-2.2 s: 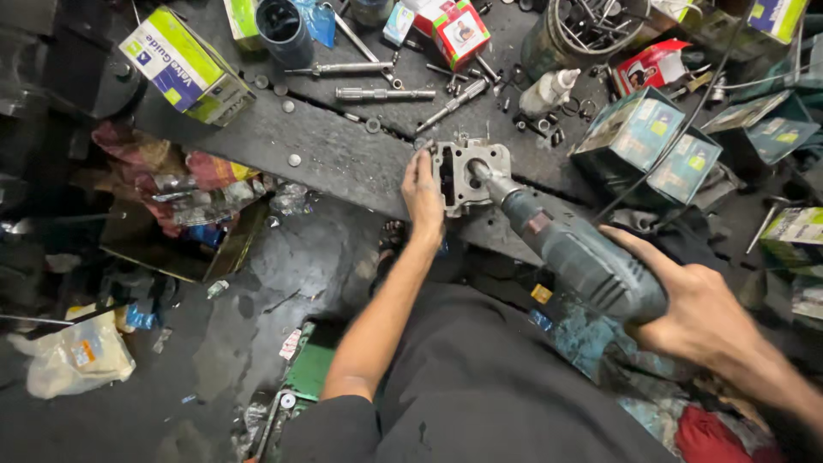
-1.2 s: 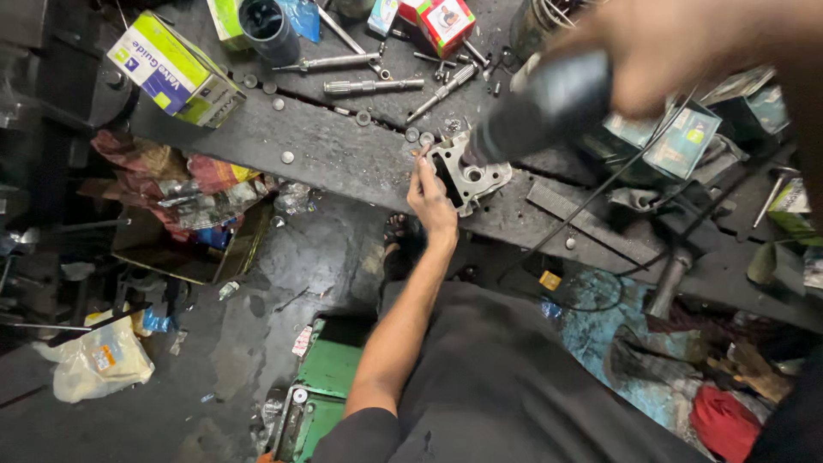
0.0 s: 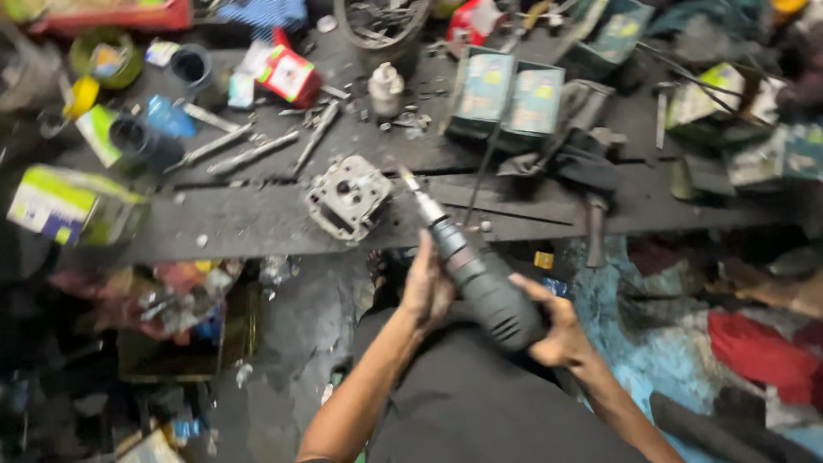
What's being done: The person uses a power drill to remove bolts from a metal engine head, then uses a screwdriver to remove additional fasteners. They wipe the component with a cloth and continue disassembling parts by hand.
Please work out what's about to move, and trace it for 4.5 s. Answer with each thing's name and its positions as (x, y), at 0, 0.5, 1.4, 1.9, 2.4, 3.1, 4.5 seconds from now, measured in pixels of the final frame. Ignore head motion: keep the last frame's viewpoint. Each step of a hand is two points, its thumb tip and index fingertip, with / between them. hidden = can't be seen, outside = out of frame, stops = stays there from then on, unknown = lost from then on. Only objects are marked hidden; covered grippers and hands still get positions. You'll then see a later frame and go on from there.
gray corded power drill: (482, 283) (484, 289) (540, 272) (601, 228) (606, 128) (669, 97) (669, 97)
left hand: (418, 236)/(462, 234) (413, 214)/(448, 224) (504, 189)/(519, 211) (473, 235)/(485, 230) (408, 260)/(426, 256) (359, 236)/(342, 223) (301, 212)/(305, 218)
right hand: (524, 338)/(519, 280) (525, 349)/(497, 296) (548, 337)/(546, 271) (616, 301)/(616, 241) (611, 184)/(608, 128) (490, 260)/(488, 237) (408, 208)/(412, 182)

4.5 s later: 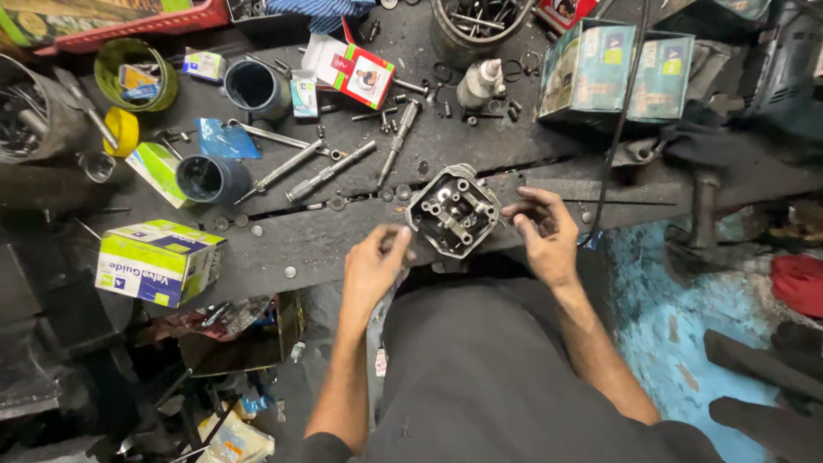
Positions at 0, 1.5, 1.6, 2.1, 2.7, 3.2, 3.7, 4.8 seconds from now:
metal engine cylinder head: (454, 212) (462, 190) (464, 190) (478, 180) (547, 174) stops
dark gray rag: (705, 129) (705, 129) (705, 129) (731, 80) (705, 154) outside stops
left hand: (408, 232)/(404, 234) (452, 179)/(410, 163) (448, 180)/(412, 166) (454, 165)/(419, 147) (649, 190)/(659, 168) (591, 183)/(609, 164) (543, 170)/(553, 159) (518, 168)/(529, 161)
right hand: (516, 217)/(522, 189) (554, 227)/(541, 207) (578, 199)/(575, 192) (669, 133)/(688, 99) (630, 179)/(662, 148) (783, 79)/(801, 63) outside outside

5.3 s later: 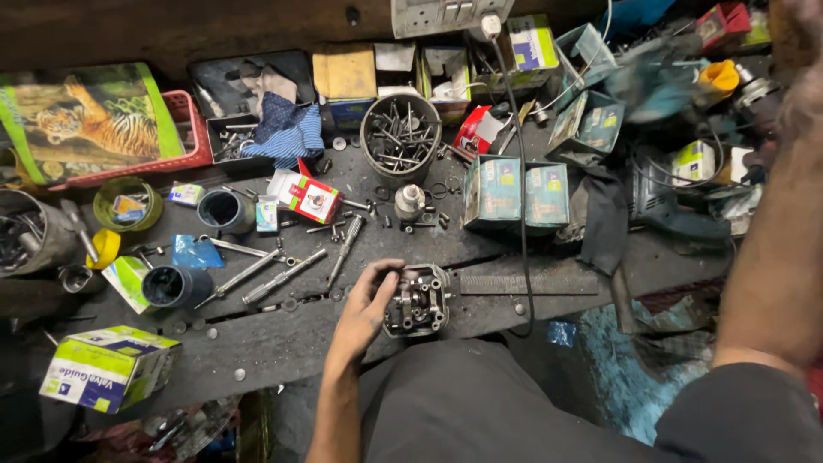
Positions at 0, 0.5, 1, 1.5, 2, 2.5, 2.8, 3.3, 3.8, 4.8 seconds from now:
teal patterned cloth: (662, 80) (639, 86) (639, 86) (693, 67) (498, 219) (328, 350) (313, 334) (314, 339) (317, 344) (336, 340)
green-handled screwdriver: hidden hidden hidden hidden hidden hidden hidden hidden (615, 82) (527, 244)
left hand: (394, 277)/(404, 264) (376, 278)/(388, 270) (374, 278)/(386, 268) (348, 289)/(355, 277) (366, 318)/(353, 268) (306, 338)/(301, 303) (309, 347)/(312, 315) (324, 344)/(331, 310) (319, 355)/(316, 321) (310, 323)/(292, 328)
right hand: (758, 22)/(765, 15) (685, 45)/(700, 31) (708, 45)/(727, 50) (698, 75)/(713, 78) (771, 20)/(772, 14) (464, 104)/(454, 109) (433, 130)/(426, 111) (439, 128)/(428, 112) (639, 69)/(624, 60) (582, 226)/(563, 222)

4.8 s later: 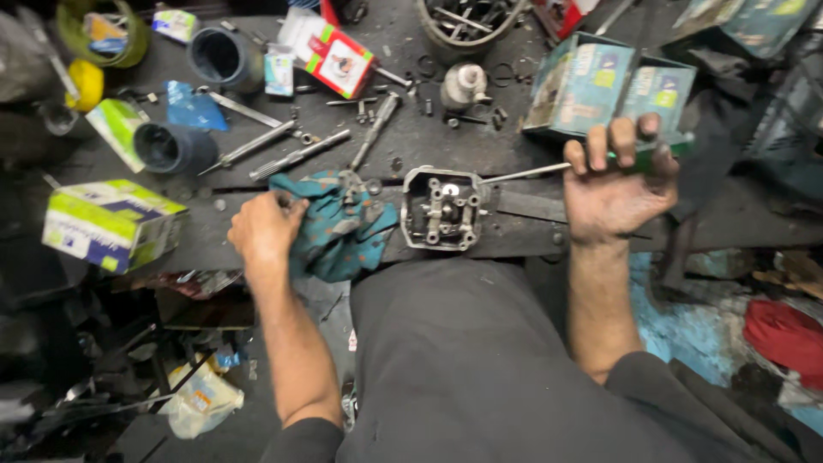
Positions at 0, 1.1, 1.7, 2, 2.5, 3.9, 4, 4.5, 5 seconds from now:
teal patterned cloth: (337, 221) (337, 186) (326, 189) (315, 188) (320, 189) (321, 191) (323, 191) (311, 190) (322, 184)
green-handled screwdriver: (585, 163) (603, 176) (508, 164) (517, 169) (507, 172) (556, 184) (552, 175) (546, 162) (501, 171)
left hand: (309, 201)/(289, 203) (430, 221)/(457, 200) (442, 213)/(451, 196) (445, 211)/(437, 199) (451, 205)/(445, 184) (426, 207)/(446, 196) (422, 207)/(440, 199) (425, 215)/(432, 208) (411, 207)/(423, 208)
right hand: (670, 155)/(645, 144) (623, 181)/(630, 166) (499, 183)/(503, 172) (508, 191)/(514, 179) (498, 191)/(505, 179) (552, 196)/(567, 180) (546, 187)/(559, 175) (534, 164)/(546, 160) (497, 187)/(500, 178)

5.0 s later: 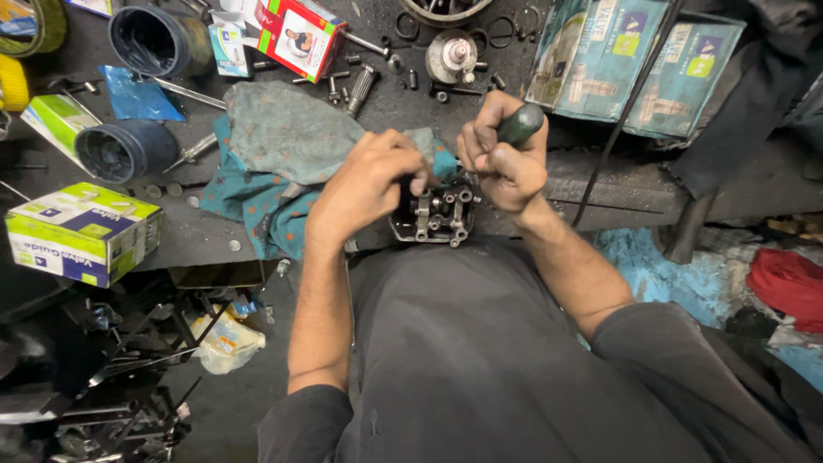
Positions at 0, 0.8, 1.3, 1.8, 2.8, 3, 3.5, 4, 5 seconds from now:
green-handled screwdriver: (499, 139) (463, 151) (475, 143) (490, 135) (493, 141) (488, 156) (495, 138) (483, 140) (498, 134)
left hand: (399, 181)/(412, 182) (455, 174)/(460, 159) (447, 173)/(452, 157) (535, 170)/(505, 111) (538, 91)/(508, 135) (534, 153)/(511, 131) (523, 78)/(506, 149) (509, 105)/(489, 135) (517, 82)/(508, 131)
right hand: (494, 158)/(498, 147) (497, 129)/(538, 31) (372, 145)/(375, 73) (542, 113)/(558, 86) (467, 153)/(499, 125) (459, 168)/(477, 143) (486, 163)/(488, 151) (480, 171)/(486, 167) (469, 170)/(489, 154)

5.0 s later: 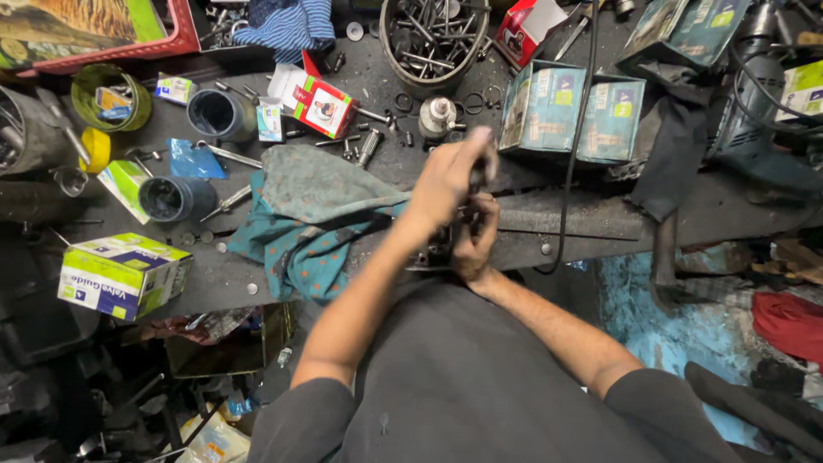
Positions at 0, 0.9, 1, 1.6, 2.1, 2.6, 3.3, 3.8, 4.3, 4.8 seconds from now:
teal patterned cloth: (315, 216) (315, 216) (315, 216) (315, 216) (315, 216) (315, 216) (315, 216) (321, 226) (344, 226) (328, 241)
green-handled screwdriver: (473, 184) (461, 190) (455, 200) (460, 198) (405, 183) (418, 180) (447, 188) (685, 146) (639, 254) hidden
left hand: (479, 138)/(479, 177) (473, 146)/(463, 183) (481, 149)/(440, 184) (464, 203)/(462, 179) (407, 185)/(417, 172) (403, 161)/(436, 172) (445, 173)/(444, 172) (426, 211)/(439, 204) (435, 211)/(438, 199) (373, 189)/(373, 186)
right hand: (455, 219)/(471, 204) (445, 227)/(464, 210) (454, 215)/(462, 208) (485, 163)/(517, 134) (496, 178)/(522, 139) (506, 155)/(528, 126) (468, 170)/(466, 150) (761, 128)/(701, 117) (651, 235)/(621, 247) (491, 266)/(492, 215)

